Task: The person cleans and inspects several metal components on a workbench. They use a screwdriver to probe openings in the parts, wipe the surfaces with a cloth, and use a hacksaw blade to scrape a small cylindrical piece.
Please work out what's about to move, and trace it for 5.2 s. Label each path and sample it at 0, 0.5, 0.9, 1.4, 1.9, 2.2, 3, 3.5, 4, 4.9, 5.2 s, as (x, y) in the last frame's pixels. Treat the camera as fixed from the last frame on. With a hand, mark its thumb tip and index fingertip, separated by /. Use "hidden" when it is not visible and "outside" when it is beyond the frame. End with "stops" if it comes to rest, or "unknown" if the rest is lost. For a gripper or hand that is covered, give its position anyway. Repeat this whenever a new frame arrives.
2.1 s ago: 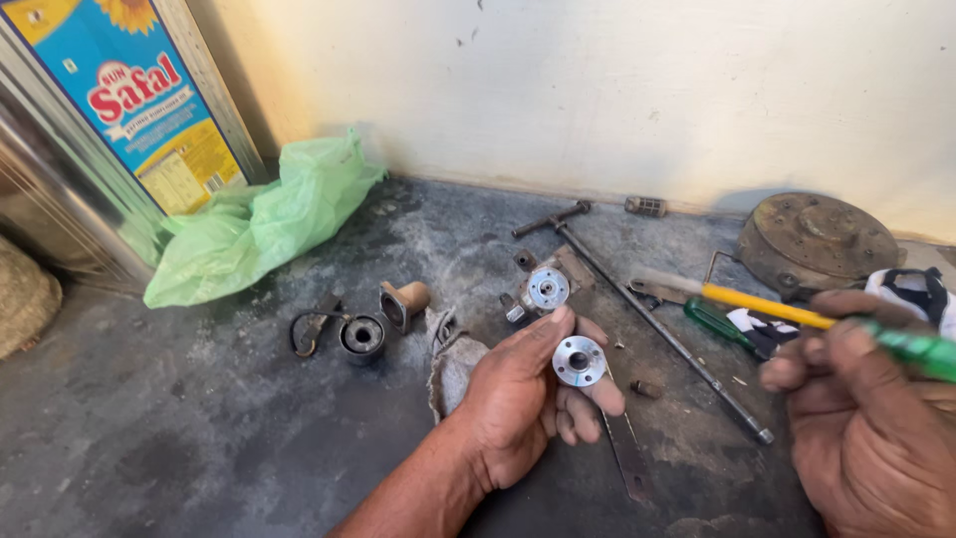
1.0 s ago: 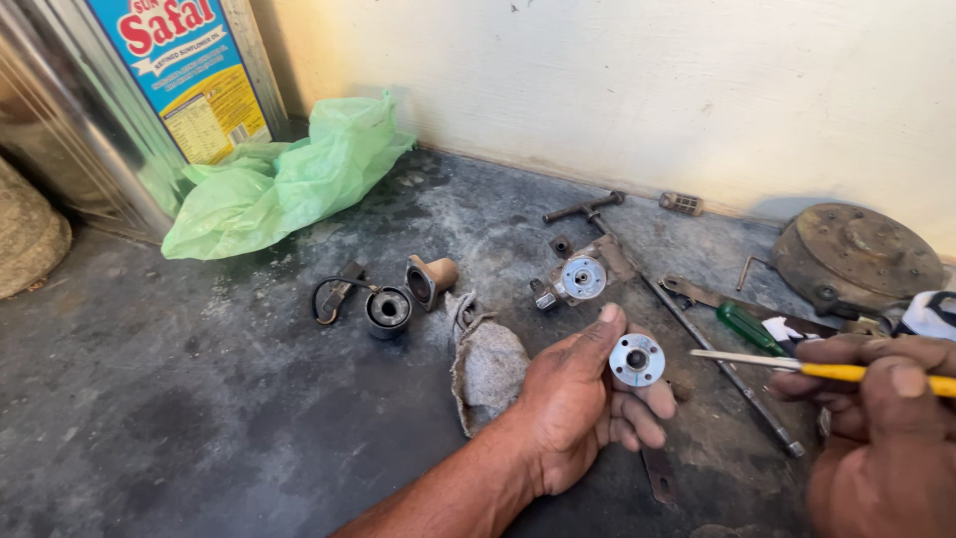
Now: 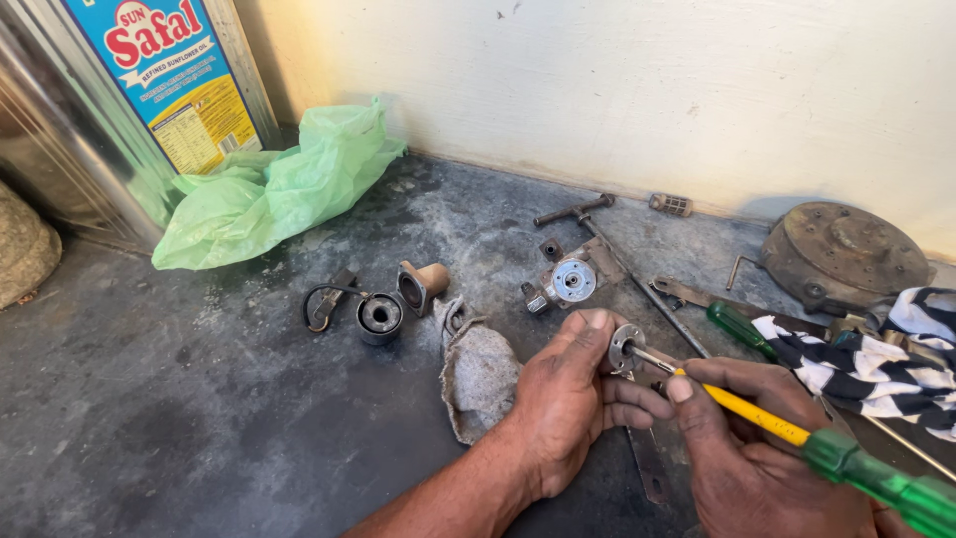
green-handled screwdriver with yellow shaft: (792, 433) (809, 431) (763, 438) (831, 409) (821, 405) (758, 443) (759, 440) (867, 377) (769, 480) (851, 448) (846, 443)
round metal flange with stem: (626, 348) (631, 349) (622, 332) (636, 361) (629, 346) (623, 344) (620, 338) (604, 329) (618, 343) (603, 325) (609, 327)
left hand: (599, 312)/(627, 332) (615, 318)/(634, 337) (610, 311)/(621, 320) (631, 324)/(640, 344) (619, 317)/(635, 334) (613, 315)/(622, 324) (604, 308)/(616, 328) (581, 291)/(602, 320) (600, 301)/(627, 326) (572, 285)/(635, 317) (579, 289)/(636, 312)
right hand: (683, 393)/(696, 378) (701, 382)/(698, 372) (672, 378)/(672, 362) (712, 390)/(695, 371) (715, 384)/(707, 367) (669, 384)/(662, 372) (663, 382)/(660, 365) (781, 368)/(759, 352) (674, 438)/(661, 427) (747, 396)/(749, 375) (735, 389)/(744, 379)

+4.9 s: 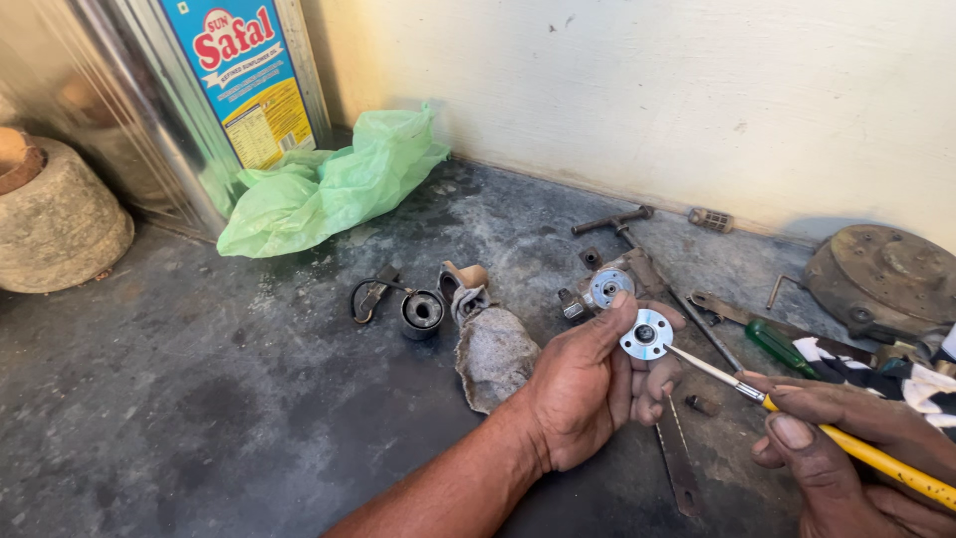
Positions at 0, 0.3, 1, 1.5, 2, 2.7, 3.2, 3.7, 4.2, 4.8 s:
green-handled screwdriver with yellow shaft: (904, 474) (898, 470) (807, 475) (760, 459) (758, 454) (779, 483) (742, 494) (806, 459) (759, 496) (861, 450)
round metal flange with stem: (645, 333) (651, 336) (668, 348) (671, 353) (669, 349) (676, 331) (657, 337) (657, 347) (652, 353) (661, 343)
left hand: (616, 291)/(678, 327) (622, 296)/(679, 323) (636, 313)/(685, 331) (661, 330)/(678, 342) (665, 329)/(681, 336) (658, 330)/(664, 306) (638, 313)/(641, 310) (643, 322)/(635, 319) (645, 314)/(642, 314) (638, 320)/(655, 314)
right hand: (793, 414)/(796, 393) (780, 406)/(789, 397) (698, 400)/(701, 382) (691, 407)/(691, 391) (687, 387)/(686, 379) (697, 410)/(702, 398) (678, 435)/(678, 402) (707, 394)/(707, 382) (688, 429)/(690, 410) (737, 391)/(732, 382)

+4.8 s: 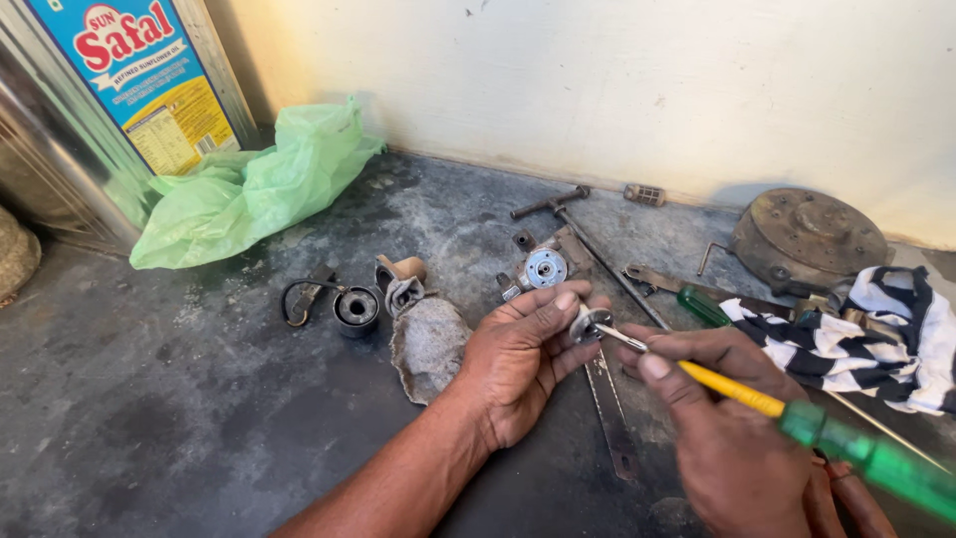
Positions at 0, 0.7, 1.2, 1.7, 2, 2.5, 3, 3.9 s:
green-handled screwdriver with yellow shaft: (766, 405) (773, 384) (714, 445) (767, 404) (765, 406) (847, 364) stops
round metal flange with stem: (589, 321) (592, 329) (595, 319) (593, 317) (590, 322) (616, 332) (614, 331) (605, 328)
left hand: (564, 301)/(582, 294) (571, 305)/(586, 288) (577, 302)/(582, 314) (564, 297)/(599, 290) (580, 304)/(596, 289) (607, 332)/(607, 269) (600, 326)/(610, 296) (603, 338)/(606, 295)
right hand: (656, 361)/(652, 353) (679, 345)/(669, 335) (629, 384)/(625, 369) (659, 356)/(656, 351) (656, 360)/(660, 353) (779, 333)/(755, 322) (772, 336)/(751, 324) (770, 338)/(747, 328)

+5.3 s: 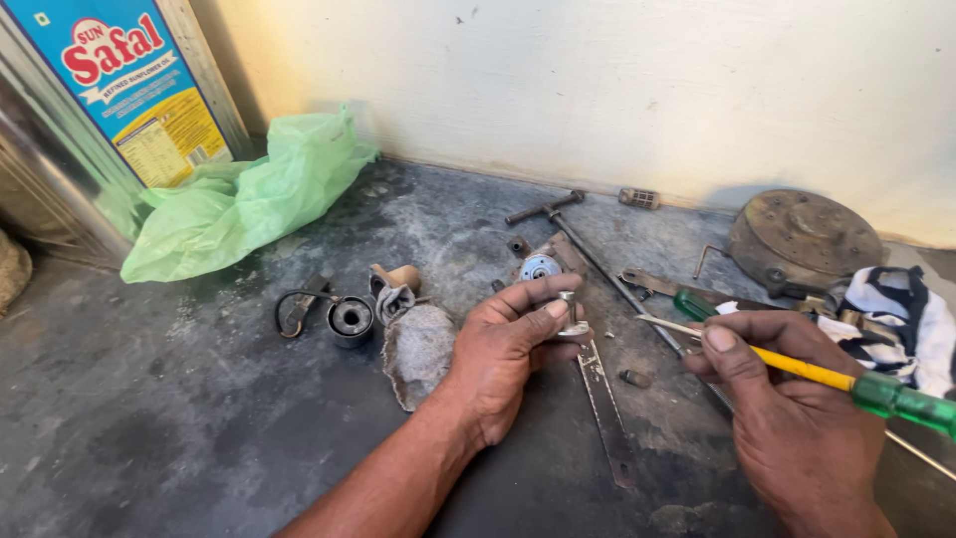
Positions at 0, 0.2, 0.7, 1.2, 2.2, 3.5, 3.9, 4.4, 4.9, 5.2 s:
green-handled screwdriver with yellow shaft: (829, 378) (841, 372) (690, 372) (771, 425) (807, 434) (705, 447) (772, 384) (736, 412) (711, 458) (772, 415)
round metal flange with stem: (571, 321) (570, 318) (572, 326) (560, 318) (572, 330) (584, 336) (593, 361) (589, 349) (587, 348) (592, 360)
left hand: (561, 306)/(576, 285) (556, 293)/(561, 286) (548, 300)/(573, 288) (540, 303)/(566, 292) (550, 312)/(573, 310) (565, 308)/(585, 329) (586, 324)/(599, 347) (584, 316)/(593, 346) (581, 311)/(582, 350) (591, 318)/(586, 358)
right hand: (717, 335)/(715, 329) (731, 331)/(717, 331) (630, 363)/(606, 362) (651, 384)/(642, 388) (693, 359)/(684, 376) (622, 367)/(625, 357) (645, 347)/(639, 365) (628, 357)/(630, 361) (614, 374)/(616, 369) (651, 369)/(648, 369)

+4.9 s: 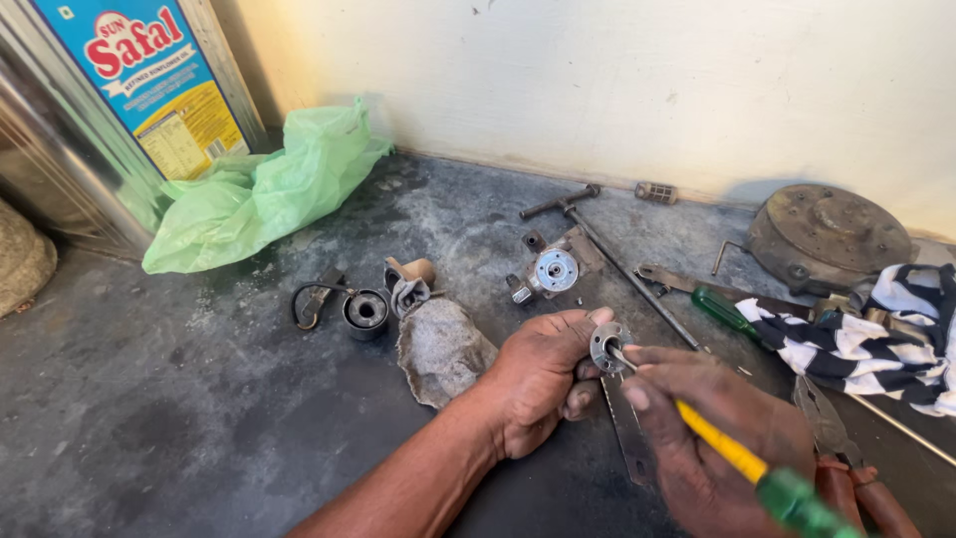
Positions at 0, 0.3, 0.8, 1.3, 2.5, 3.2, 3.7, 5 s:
green-handled screwdriver with yellow shaft: (744, 462) (807, 418) (809, 401) (799, 429) (758, 473) (748, 459) (758, 473) outside
round metal flange with stem: (611, 347) (614, 359) (616, 370) (618, 376) (606, 349) (599, 343) (596, 352) (665, 408)
left hand: (605, 309)/(606, 348) (616, 316)/(610, 357) (626, 325)/(616, 362) (630, 342)/(625, 381) (604, 310)/(602, 345) (596, 303)/(588, 339) (601, 308)/(602, 344) (642, 423)/(658, 405)
right hand: (642, 374)/(643, 369) (678, 369)/(673, 369) (667, 370)/(666, 372) (663, 368)/(660, 367) (635, 400)/(643, 384) (629, 390)/(643, 378) (629, 397)/(637, 380) (836, 319)/(826, 323)

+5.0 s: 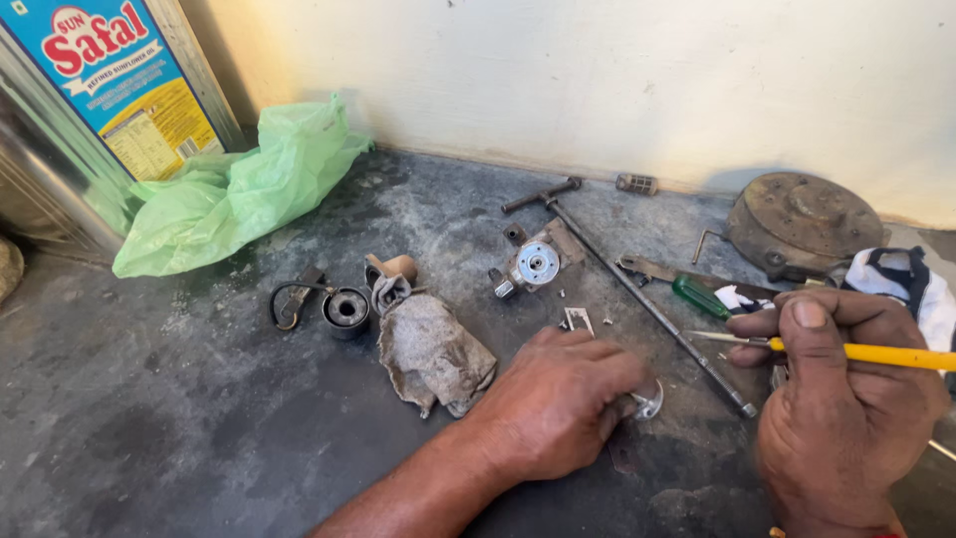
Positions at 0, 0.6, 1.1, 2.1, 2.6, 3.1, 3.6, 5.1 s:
green-handled screwdriver with yellow shaft: (914, 357) (887, 340) (746, 321) (768, 346) stops
round metal flange with stem: (645, 398) (646, 419) (642, 417) hidden hidden hidden hidden hidden
grey cleaning rag: (433, 350) (433, 350) (482, 384) (646, 369) (624, 388) (599, 383) (669, 386) (511, 365)
metal valve body with shiny round face: (536, 263) (536, 263) (536, 263) (536, 263) (536, 263) (536, 263) (536, 263) (558, 309)
left hand: (621, 413)/(636, 394) (646, 432)/(660, 387) (492, 328)/(473, 282) (674, 487)/(670, 458) (830, 531)/(817, 481) (759, 461)/(739, 410) (556, 209)/(511, 178) (543, 295)/(528, 344)
right hand: (804, 303)/(794, 308) (789, 310)/(790, 302) (723, 345)/(747, 329) (629, 425)/(631, 368) (623, 396)/(608, 364) (631, 400)/(601, 365) (689, 339)/(681, 319) (548, 349)/(560, 320)

